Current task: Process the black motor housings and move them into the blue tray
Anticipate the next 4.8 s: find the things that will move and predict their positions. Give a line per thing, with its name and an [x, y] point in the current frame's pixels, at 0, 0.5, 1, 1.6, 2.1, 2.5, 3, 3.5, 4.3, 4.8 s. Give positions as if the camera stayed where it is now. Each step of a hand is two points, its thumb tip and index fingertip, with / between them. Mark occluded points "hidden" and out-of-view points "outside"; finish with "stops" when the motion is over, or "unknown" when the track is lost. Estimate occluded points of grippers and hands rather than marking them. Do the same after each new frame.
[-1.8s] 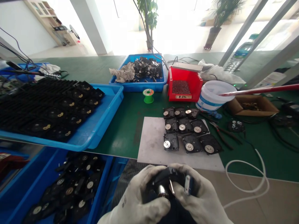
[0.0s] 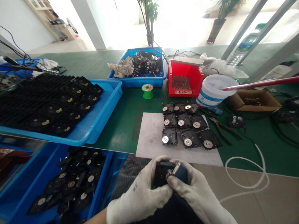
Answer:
black motor housing: [164, 174] [160, 174] [158, 173] [158, 171] [157, 172] [157, 172] [154, 174] [147, 175] [154, 171] [154, 171]
small blue hand tool: [181, 172] [176, 178] [173, 175] [173, 175] [173, 175] [173, 175] [171, 176] [178, 178] [169, 174] [170, 174]
left hand: [172, 187]/[172, 162] [167, 180]/[167, 164] [164, 177]/[167, 161] [163, 176]/[166, 161] [161, 178]/[165, 161] [162, 177]/[164, 162] [155, 179]/[156, 162] [156, 175]/[156, 159] [160, 177]/[162, 160] [158, 177]/[161, 159]
right hand: [167, 175]/[167, 166] [173, 167]/[172, 171] [172, 163]/[170, 170] [173, 163]/[170, 169] [171, 165]/[167, 169] [172, 165]/[167, 169] [172, 169]/[166, 172] [168, 175]/[164, 172] [170, 163]/[167, 168] [170, 164]/[167, 169]

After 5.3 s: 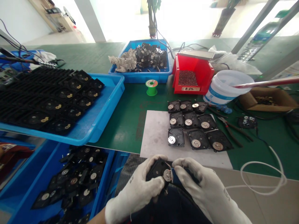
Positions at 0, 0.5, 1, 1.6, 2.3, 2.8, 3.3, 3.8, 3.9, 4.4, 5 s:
black motor housing: [160, 172] [160, 172] [160, 172] [159, 171] [162, 170] [165, 167] [165, 170] [165, 165] [164, 166] [168, 172] [164, 171]
small blue hand tool: [177, 176] [176, 176] [176, 176] [189, 170] [183, 167] [184, 166] [183, 174] [184, 163] [181, 165] [189, 173] [193, 175]
left hand: [166, 179]/[167, 161] [166, 178]/[167, 162] [167, 178]/[167, 161] [160, 173]/[164, 155] [165, 171]/[166, 164] [166, 171]/[169, 161] [161, 171]/[168, 165] [168, 176]/[172, 157] [171, 179]/[175, 159] [175, 180]/[171, 160] [173, 176]/[167, 158]
right hand: [177, 166]/[173, 171] [176, 167]/[173, 172] [177, 167]/[172, 172] [175, 171]/[179, 165] [171, 169]/[173, 159] [169, 163]/[168, 158] [169, 168]/[168, 164] [166, 166]/[166, 160] [167, 169]/[166, 160] [173, 180]/[169, 160] [186, 171]/[182, 172]

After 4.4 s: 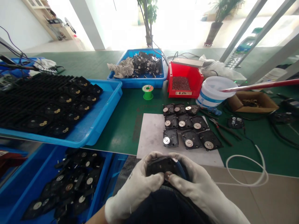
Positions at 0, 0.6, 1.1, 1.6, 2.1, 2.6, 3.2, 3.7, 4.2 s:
small blue hand tool: [182, 169] [185, 171] [177, 174] [176, 174] [178, 165] [177, 168] [188, 173] [179, 179] [180, 179]
left hand: [168, 176]/[165, 158] [167, 174]/[162, 158] [165, 171]/[162, 159] [165, 173]/[163, 161] [164, 180]/[165, 158] [175, 179]/[170, 160] [166, 171]/[163, 158] [167, 177]/[166, 159] [166, 175]/[165, 159]
right hand: [167, 176]/[164, 159] [178, 168]/[176, 170] [175, 164]/[171, 169] [172, 163]/[169, 167] [167, 173]/[169, 154] [163, 173]/[163, 163] [184, 168]/[178, 170] [173, 169]/[175, 176] [174, 168]/[173, 172]

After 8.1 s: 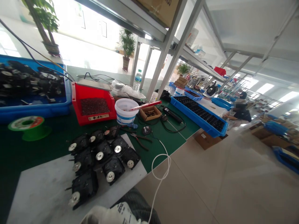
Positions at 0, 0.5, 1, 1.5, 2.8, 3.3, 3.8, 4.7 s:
small blue hand tool: hidden hidden hidden [94, 223] outside outside outside outside

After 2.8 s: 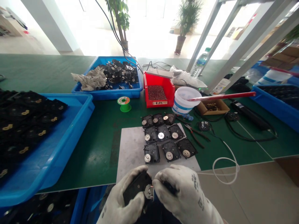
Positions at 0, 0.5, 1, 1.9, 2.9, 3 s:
left hand: [142, 188]/[144, 169] [143, 190]/[145, 169] [144, 191]/[145, 168] [144, 194]/[145, 170] stops

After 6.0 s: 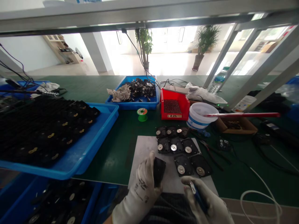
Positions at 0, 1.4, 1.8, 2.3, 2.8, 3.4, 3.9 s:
black motor housing: [158, 171] [161, 186] [161, 190] [164, 182] [165, 180] [163, 194] hidden
small blue hand tool: [198, 196] [177, 187] [179, 198] [181, 181] [182, 184] [177, 187] [178, 181]
left hand: [154, 173]/[152, 154] [161, 189]/[162, 177] [159, 190]/[165, 186] [165, 182]/[161, 162] [159, 179]/[159, 167] [173, 209]/[169, 175] unknown
right hand: [185, 183]/[179, 177] [165, 183]/[162, 177] [170, 193]/[165, 181] [171, 176]/[166, 171] [175, 188]/[171, 174] [165, 192]/[163, 179] [174, 169]/[165, 167]

